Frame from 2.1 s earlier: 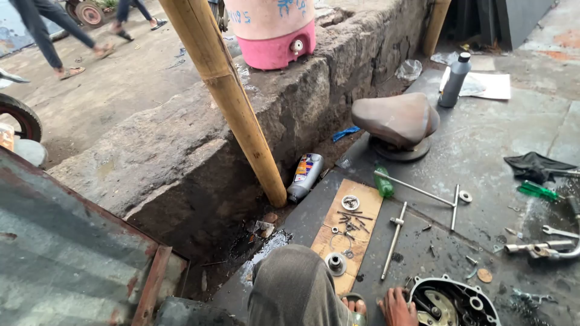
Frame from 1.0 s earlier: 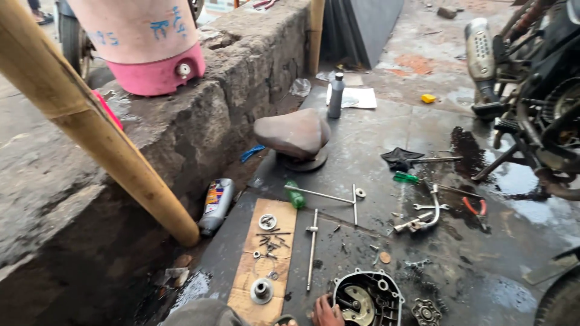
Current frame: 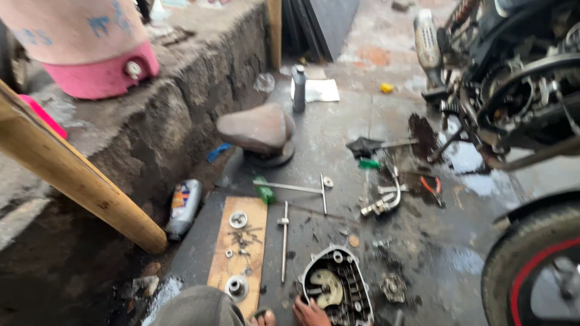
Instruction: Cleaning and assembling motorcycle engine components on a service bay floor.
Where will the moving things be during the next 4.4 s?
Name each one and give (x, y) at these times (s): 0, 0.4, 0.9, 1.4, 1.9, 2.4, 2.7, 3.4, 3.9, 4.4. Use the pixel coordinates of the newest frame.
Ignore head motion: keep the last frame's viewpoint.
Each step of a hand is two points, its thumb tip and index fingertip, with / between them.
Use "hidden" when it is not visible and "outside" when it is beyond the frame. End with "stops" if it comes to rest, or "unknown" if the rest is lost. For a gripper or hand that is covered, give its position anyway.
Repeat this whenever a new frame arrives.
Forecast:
metal engine clutch cover: (335, 288) (341, 278) (349, 274) (347, 277) (351, 279) (349, 278) (352, 277) (357, 279) (355, 279) (354, 275)
purple cleaning rag: hidden (393, 293) (380, 298) (391, 293) (390, 298) (393, 306) (372, 312) (400, 279) (355, 318) (357, 313)
left hand: (312, 303)/(295, 299) (324, 296)/(306, 294) (356, 323)/(318, 266) (371, 321)/(321, 287) (350, 319)/(316, 264) (351, 316)/(308, 267) (352, 316)/(310, 268) (354, 312)/(311, 269) (346, 325)/(309, 271) outside/(308, 275)
right hand: (310, 311)/(313, 290) (389, 297)/(399, 284) (385, 306)/(381, 292) (395, 299)/(395, 286) (397, 309)/(394, 292) (396, 318)/(393, 303) (372, 319)/(370, 304) (399, 281)/(407, 273) (362, 324)/(361, 312) (363, 316)/(358, 305)

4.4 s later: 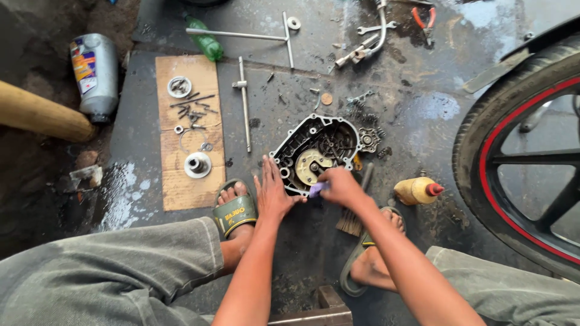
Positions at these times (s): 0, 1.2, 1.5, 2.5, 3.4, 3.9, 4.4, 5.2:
metal engine clutch cover: (316, 154) (319, 158) (317, 158) (319, 158) (301, 158) stops
purple cleaning rag: (318, 188) (316, 195) (325, 178) (325, 175) (307, 171) (304, 169) (311, 166) (302, 167)
left hand: (307, 202)/(266, 158) (297, 203)/(287, 173) (298, 200)/(296, 192) (287, 183)/(282, 186) (279, 196)/(273, 192) (284, 197)/(275, 195) (282, 189)/(273, 195) (286, 197)/(283, 193)
right hand: (324, 190)/(319, 180) (321, 194)/(316, 188) (328, 179)/(327, 167) (327, 178)/(327, 166) (309, 175)/(313, 163) (305, 172)/(311, 160) (313, 172)/(316, 160) (305, 173)/(310, 159)

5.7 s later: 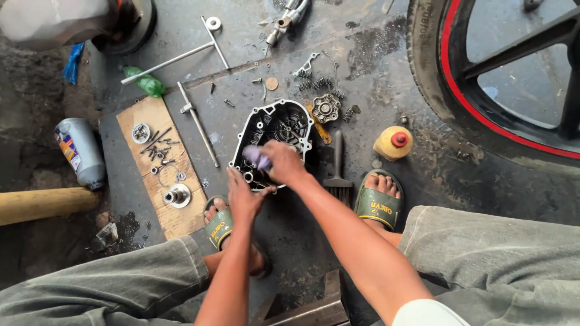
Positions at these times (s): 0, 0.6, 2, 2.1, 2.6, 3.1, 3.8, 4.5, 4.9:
metal engine clutch cover: (272, 145) (278, 143) (288, 152) (287, 152) (286, 153) (285, 151) (289, 152) stops
purple cleaning rag: (256, 158) (263, 172) (279, 153) (274, 158) (280, 141) (273, 153) (281, 152) (285, 150) (287, 156)
left hand: (273, 188)/(230, 166) (281, 192)/(233, 165) (280, 195)/(239, 158) (281, 195)/(239, 157) (282, 194)/(240, 158) (282, 194)/(241, 159) (281, 194)/(242, 156) stops
right hand: (270, 164)/(261, 152) (270, 175)/(263, 164) (290, 151)/(282, 142) (280, 158)/(273, 148) (288, 145)/(284, 137) (278, 159)/(274, 151) (286, 156)/(282, 145) (290, 153)/(287, 144) (290, 156)/(285, 149)

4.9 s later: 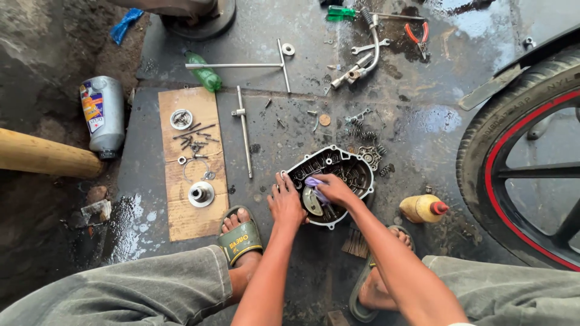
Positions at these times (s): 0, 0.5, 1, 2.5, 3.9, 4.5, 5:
purple cleaning rag: (314, 185) (353, 167) (334, 178) (343, 202) (325, 220) (321, 222) (325, 183)
left hand: (306, 220)/(281, 172) (305, 219)/(282, 172) (305, 220)/(282, 173) (321, 228)/(292, 170) (322, 221)/(293, 170) (318, 225)/(296, 170) (320, 228)/(296, 172)
right hand: (319, 186)/(313, 178) (351, 168)/(355, 165) (339, 187)/(337, 171) (347, 201)/(345, 195) (325, 227)/(326, 216) (325, 226)/(324, 219) (322, 202)/(324, 184)

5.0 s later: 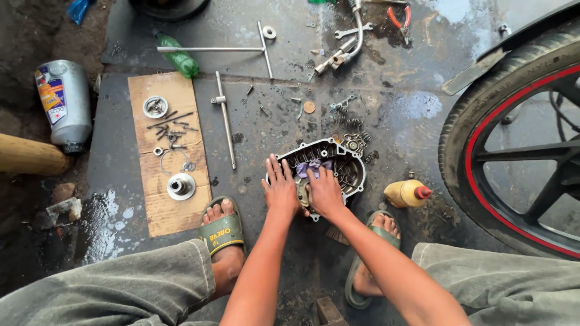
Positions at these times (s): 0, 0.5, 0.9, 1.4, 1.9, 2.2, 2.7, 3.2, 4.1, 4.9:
purple cleaning rag: (310, 168) (309, 150) (303, 162) (302, 156) (298, 162) (297, 162) (296, 162) (303, 149) (298, 157) (295, 161)
right hand: (308, 188)/(309, 170) (322, 153)/(317, 145) (311, 169)/(312, 162) (300, 168)/(305, 156) (306, 167)/(304, 158) (303, 172)/(299, 157) (306, 167)/(301, 153) (305, 156)/(312, 150) (298, 172)/(297, 160) (299, 169)/(298, 161)

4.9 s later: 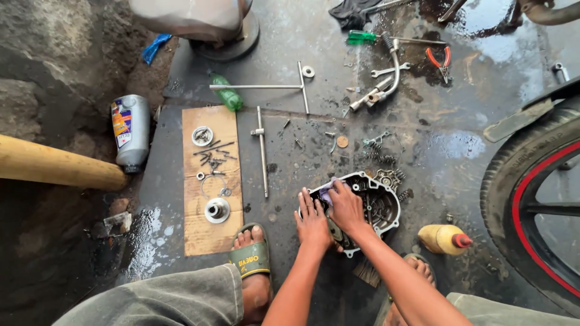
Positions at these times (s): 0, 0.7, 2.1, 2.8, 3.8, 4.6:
purple cleaning rag: (329, 193) (323, 196) (313, 203) (310, 197) (325, 195) (330, 196)
left hand: (339, 250)/(313, 198) (338, 253)/(309, 200) (335, 254)/(311, 203) (333, 253)/(314, 197) (326, 250)/(326, 209) (331, 248)/(303, 191)
right hand: (332, 202)/(331, 194) (330, 211)/(330, 183) (318, 208)/(313, 198) (312, 201)/(307, 184) (324, 202)/(326, 182) (328, 200)/(328, 190)

